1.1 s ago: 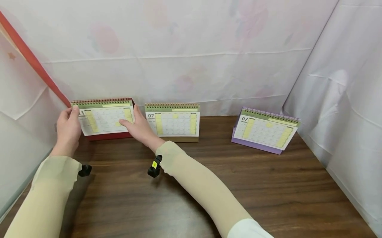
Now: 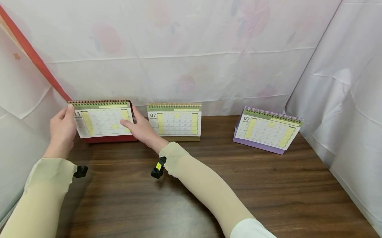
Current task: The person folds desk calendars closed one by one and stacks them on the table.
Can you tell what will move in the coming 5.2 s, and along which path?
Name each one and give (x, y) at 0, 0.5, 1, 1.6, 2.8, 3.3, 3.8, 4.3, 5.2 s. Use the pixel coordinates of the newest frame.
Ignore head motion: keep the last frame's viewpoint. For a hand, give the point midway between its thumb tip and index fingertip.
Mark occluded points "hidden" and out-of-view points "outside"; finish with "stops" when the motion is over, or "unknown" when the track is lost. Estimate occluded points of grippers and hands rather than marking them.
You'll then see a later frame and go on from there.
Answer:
red desk calendar: (103, 122) (103, 124) (104, 124) (104, 124) (104, 124) (98, 125) (96, 128) (103, 127) (103, 127)
right hand: (121, 111) (119, 109) (118, 108) (119, 110) (118, 114) (120, 118) (122, 120) stops

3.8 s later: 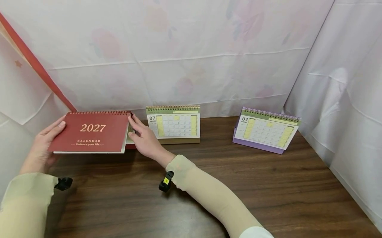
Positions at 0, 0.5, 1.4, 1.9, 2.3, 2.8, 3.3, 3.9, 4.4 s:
red desk calendar: (97, 132) (104, 131) (103, 131) (102, 138) (128, 144) (174, 148) (187, 155) (191, 157) (191, 157)
right hand: (122, 123) (123, 125) (122, 123) (127, 128) (155, 133) (200, 140) (216, 148) (216, 154) (216, 161)

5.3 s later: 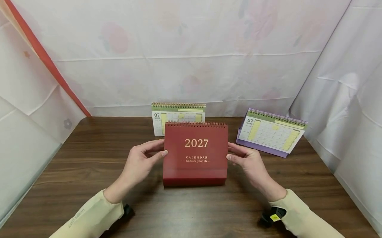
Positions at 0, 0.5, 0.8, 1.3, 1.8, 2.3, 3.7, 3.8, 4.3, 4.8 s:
red desk calendar: (196, 153) (195, 167) (195, 175) (196, 180) (195, 181) (196, 182) (195, 179) (195, 178) (197, 180) (189, 180)
left hand: (162, 147) (163, 157) (163, 164) (163, 168) (169, 180) (174, 196) (161, 165) (160, 165) (164, 169) (156, 168)
right hand: (222, 150) (218, 159) (217, 166) (217, 169) (210, 179) (209, 197) (212, 186) (212, 186) (216, 172) (213, 170)

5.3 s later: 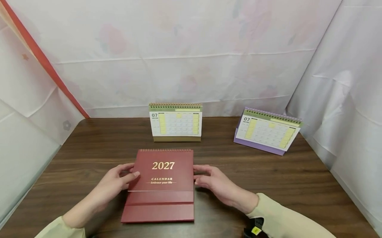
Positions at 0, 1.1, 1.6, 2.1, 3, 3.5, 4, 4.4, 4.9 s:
red desk calendar: (161, 184) (112, 182) (107, 182) (101, 183) stops
left hand: (132, 169) (83, 164) (77, 163) (76, 160) (135, 126) (145, 110) (150, 110) (147, 109) (144, 105)
right hand: (188, 174) (135, 168) (129, 168) (132, 166) (180, 118) (200, 111) (197, 113) (198, 112) (200, 108)

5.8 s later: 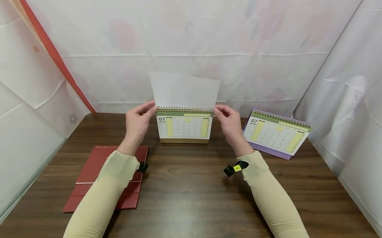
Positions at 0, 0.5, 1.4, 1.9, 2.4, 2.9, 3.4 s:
left hand: (150, 104) (149, 107) (151, 109) (154, 114) stops
right hand: (209, 108) (208, 111) (206, 113) (206, 116) (205, 120) (205, 120) unknown

